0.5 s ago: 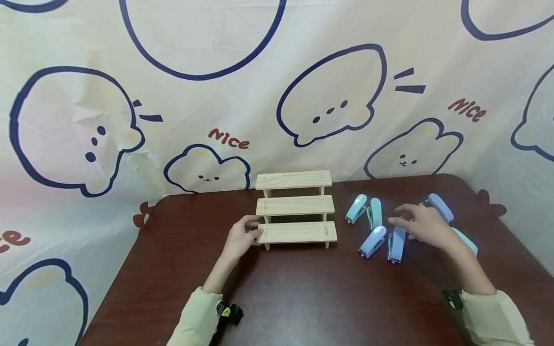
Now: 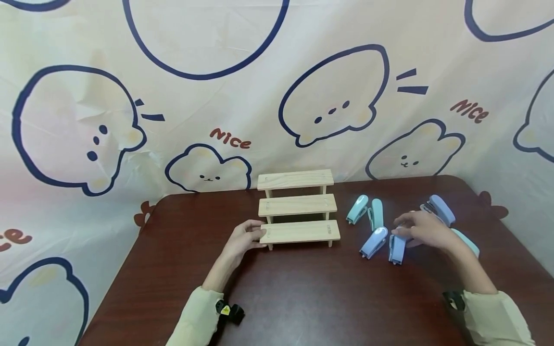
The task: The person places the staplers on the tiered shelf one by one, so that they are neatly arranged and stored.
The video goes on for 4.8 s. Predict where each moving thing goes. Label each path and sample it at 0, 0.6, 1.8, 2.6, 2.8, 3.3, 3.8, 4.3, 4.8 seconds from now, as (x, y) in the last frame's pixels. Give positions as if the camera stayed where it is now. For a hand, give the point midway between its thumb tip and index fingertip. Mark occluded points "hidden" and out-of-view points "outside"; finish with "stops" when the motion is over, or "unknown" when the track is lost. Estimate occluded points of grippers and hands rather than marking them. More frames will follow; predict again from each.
blue stapler: (397, 247) (397, 245) (402, 241) (398, 203) (394, 195) (381, 177) (368, 166) (357, 165) (345, 168)
right hand: (387, 228) (388, 230) (394, 230) (397, 190) (395, 182) (386, 165) (374, 156) (361, 157) (352, 158)

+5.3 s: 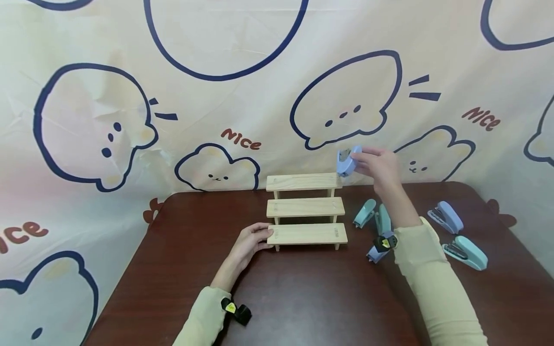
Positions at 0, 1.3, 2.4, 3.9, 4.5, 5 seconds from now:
blue stapler: (348, 161) (330, 170) stops
right hand: (350, 151) (325, 162) (341, 168) (449, 192) (450, 205) (441, 210)

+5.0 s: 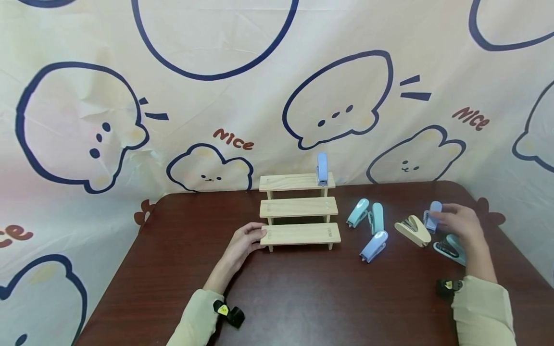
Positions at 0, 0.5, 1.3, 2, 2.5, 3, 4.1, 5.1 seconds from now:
blue stapler: (433, 216) (432, 216) (434, 215) (436, 208) (432, 202) (428, 197) (420, 188) (403, 175)
right hand: (433, 209) (432, 211) (438, 209) (443, 200) unknown

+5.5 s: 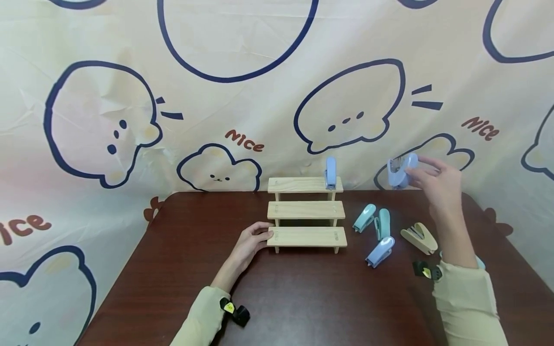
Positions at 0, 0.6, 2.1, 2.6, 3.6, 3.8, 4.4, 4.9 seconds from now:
blue stapler: (401, 171) (387, 165) (346, 161) (326, 165) (306, 170) stops
right hand: (405, 160) (393, 153) (349, 148) (327, 155) (302, 162) (301, 161) (299, 164) (298, 168)

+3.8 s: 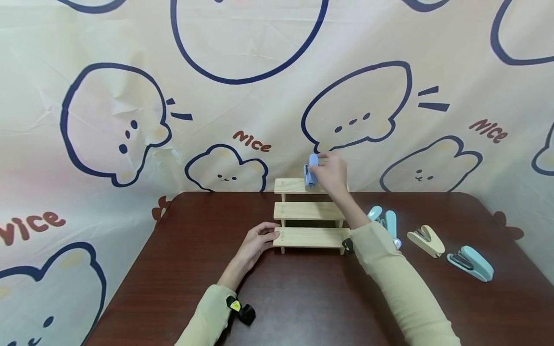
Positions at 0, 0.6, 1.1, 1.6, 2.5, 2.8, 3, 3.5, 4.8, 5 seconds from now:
right hand: (308, 162) (305, 165) (305, 169) (319, 163) (391, 204) (399, 211) (395, 219) (386, 232) (369, 235) (369, 237)

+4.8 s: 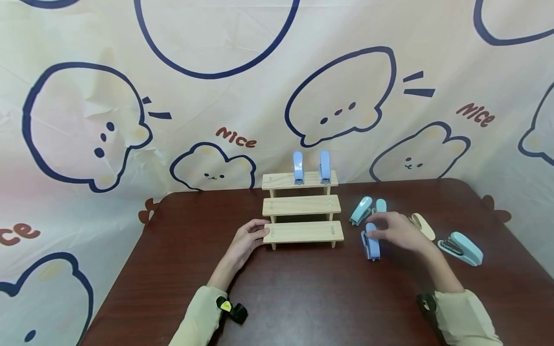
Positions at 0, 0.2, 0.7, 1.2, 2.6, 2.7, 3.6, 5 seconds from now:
blue stapler: (370, 241) (370, 241) (370, 243) (371, 243) (371, 243) (370, 243) (369, 240) (378, 221)
right hand: (359, 228) (359, 230) (359, 232) (357, 231) (358, 231) (358, 231) (358, 229) (373, 211)

